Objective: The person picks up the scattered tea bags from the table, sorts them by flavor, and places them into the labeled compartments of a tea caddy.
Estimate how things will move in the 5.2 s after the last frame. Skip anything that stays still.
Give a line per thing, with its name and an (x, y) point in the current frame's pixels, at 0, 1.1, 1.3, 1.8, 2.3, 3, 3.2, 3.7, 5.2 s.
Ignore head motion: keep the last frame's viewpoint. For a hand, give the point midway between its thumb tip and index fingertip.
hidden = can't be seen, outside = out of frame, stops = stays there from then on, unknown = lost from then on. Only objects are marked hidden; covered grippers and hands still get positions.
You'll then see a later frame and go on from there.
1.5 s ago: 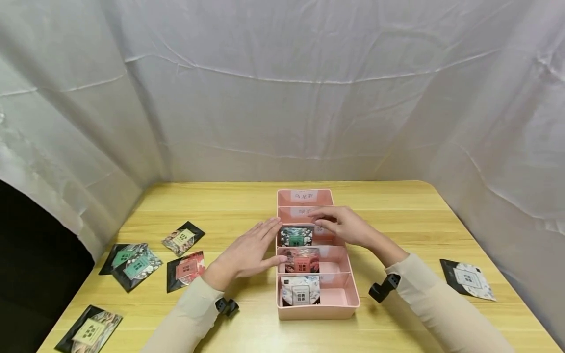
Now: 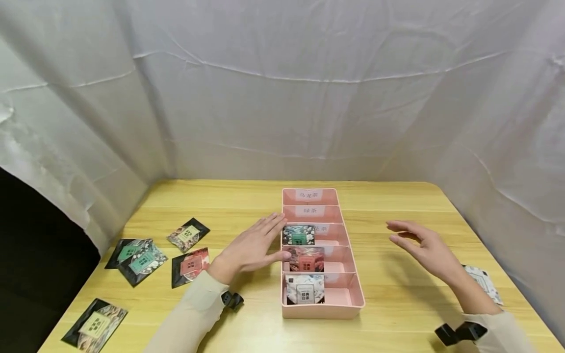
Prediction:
white and black tea bag: (478, 282) (478, 282) (478, 282) (478, 282) (473, 282) (469, 279) (468, 279) (468, 278) (456, 264)
right hand: (391, 231) (466, 260) (475, 267) (484, 275) (481, 275) (474, 271) (471, 269) (473, 266) (459, 248)

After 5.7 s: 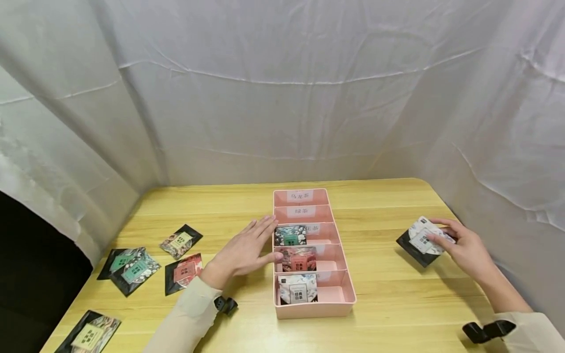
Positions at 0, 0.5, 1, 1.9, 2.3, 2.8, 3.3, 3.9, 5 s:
white and black tea bag: (422, 241) (398, 233) (375, 236) (338, 261) (329, 270) (329, 275) (323, 290) stops
right hand: (431, 228) (406, 217) (378, 220) (339, 245) (327, 254) (327, 256) (330, 261) (338, 238) (335, 250)

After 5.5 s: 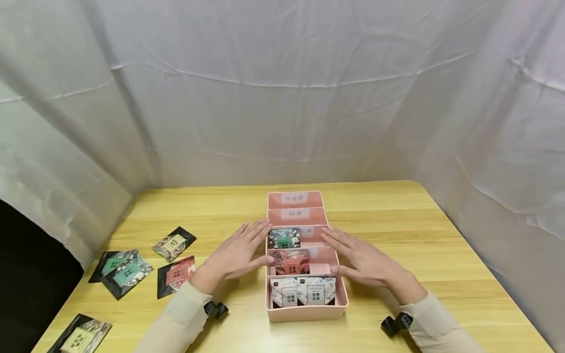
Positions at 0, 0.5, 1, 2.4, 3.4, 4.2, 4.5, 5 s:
red and black tea bag: (177, 277) (177, 277) hidden (180, 275) (185, 276) (191, 276) (195, 272) (209, 260)
left hand: (273, 240) (260, 247) (230, 250) (196, 272) (203, 270) (208, 269) (210, 262) (215, 243)

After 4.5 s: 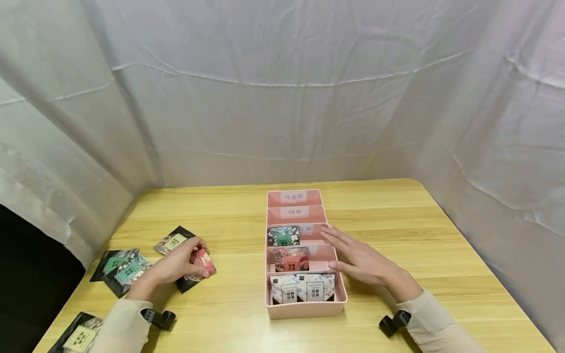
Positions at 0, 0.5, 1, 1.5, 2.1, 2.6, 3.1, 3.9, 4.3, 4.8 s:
red and black tea bag: (195, 270) (210, 258) (224, 247) (247, 239) (282, 231) (302, 240) (310, 248) (313, 261) stops
left hand: (211, 260) (215, 241) (230, 231) (253, 223) (285, 218) (303, 225) (309, 232) (307, 238) (290, 236) (258, 231)

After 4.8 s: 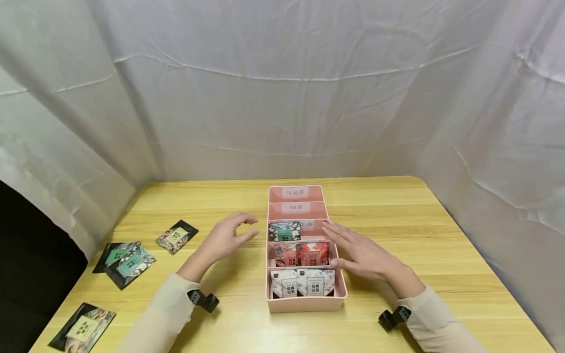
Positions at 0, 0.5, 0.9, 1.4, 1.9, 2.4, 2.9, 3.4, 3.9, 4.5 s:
yellow and black tea bag: (177, 236) (177, 236) (177, 236) (177, 236) (178, 236) (178, 236) (180, 235) (186, 224) (199, 204) (230, 192)
left hand: (260, 227) (226, 226) (200, 228) (182, 230) (178, 234) (176, 237) (180, 235) (183, 222) (190, 199) (222, 183)

